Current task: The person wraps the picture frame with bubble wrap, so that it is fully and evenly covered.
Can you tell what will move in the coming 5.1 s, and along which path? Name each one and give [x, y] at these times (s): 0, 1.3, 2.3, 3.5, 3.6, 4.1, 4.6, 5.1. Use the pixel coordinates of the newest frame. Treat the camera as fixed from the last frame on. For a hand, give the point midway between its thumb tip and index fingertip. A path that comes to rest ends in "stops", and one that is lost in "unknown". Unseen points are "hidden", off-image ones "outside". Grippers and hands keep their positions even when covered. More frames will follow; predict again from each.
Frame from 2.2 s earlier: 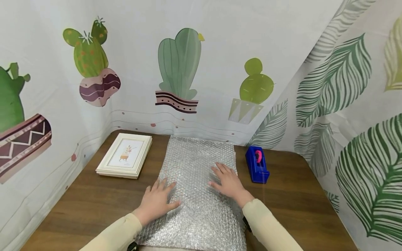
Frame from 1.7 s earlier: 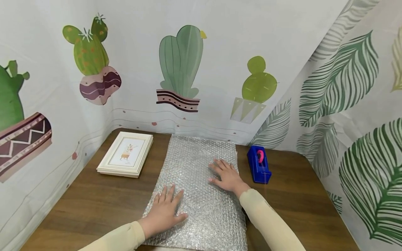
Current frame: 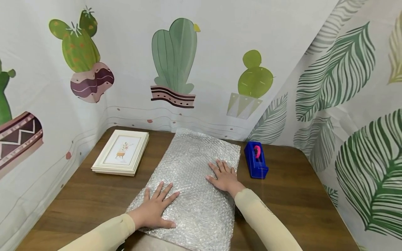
clear bubble wrap sheet: [192, 184] [190, 188] [186, 191] stops
left hand: [178, 209] [170, 210] [165, 211] [163, 207] [162, 207] [161, 195] [131, 165] [98, 153]
right hand: [209, 170] [216, 169] [214, 172] [216, 176] [216, 176] [217, 173] [205, 155] [168, 153]

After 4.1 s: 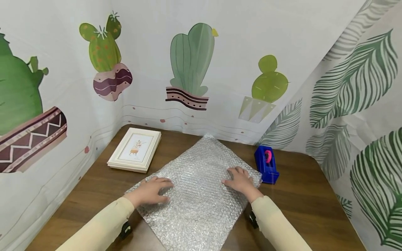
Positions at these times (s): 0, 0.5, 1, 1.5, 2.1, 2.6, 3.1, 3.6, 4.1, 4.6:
left hand: [172, 193] [145, 162] [114, 149] [109, 153] [110, 154] [112, 155] [112, 156] [111, 156] [110, 156] [118, 155]
right hand: [227, 175] [216, 157] [180, 152] [160, 158] [151, 159] [148, 160] [148, 160] [148, 161] [149, 160] [156, 158]

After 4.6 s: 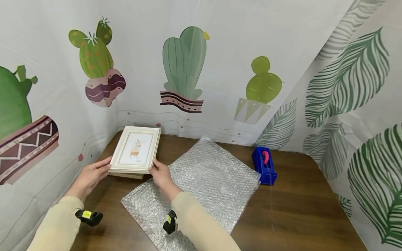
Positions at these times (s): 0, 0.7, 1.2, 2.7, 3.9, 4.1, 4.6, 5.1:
white picture frame with deer print: [136, 149] [152, 151] [170, 158] [197, 182] [200, 186] stops
left hand: [112, 161] [127, 165] [147, 173] [177, 199] [179, 202] [179, 202] [180, 200] [182, 198]
right hand: [152, 163] [168, 168] [187, 176] [217, 202] [219, 206] [219, 207] [221, 206] [211, 246]

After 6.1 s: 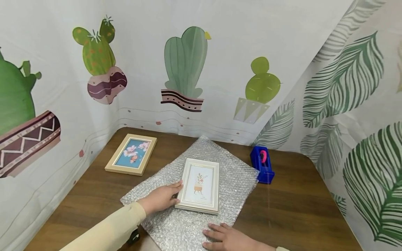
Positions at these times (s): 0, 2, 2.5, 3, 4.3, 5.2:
right hand: outside [206, 190] [209, 188] [211, 190] [212, 184] [210, 185]

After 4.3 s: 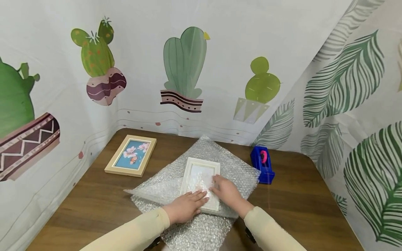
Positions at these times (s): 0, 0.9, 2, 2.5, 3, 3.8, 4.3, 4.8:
right hand: [212, 185] [210, 185] [225, 151] [224, 149] [215, 150] [208, 167] [207, 174] [206, 177]

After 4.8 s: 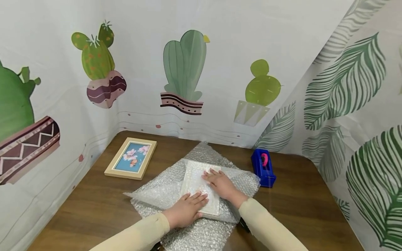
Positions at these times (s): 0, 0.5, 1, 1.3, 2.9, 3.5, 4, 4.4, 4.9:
left hand: [206, 209] [206, 206] [202, 198] stops
right hand: [206, 180] [206, 183] [205, 183] [207, 181] [250, 174] [248, 164] [245, 170] [244, 169] [238, 162]

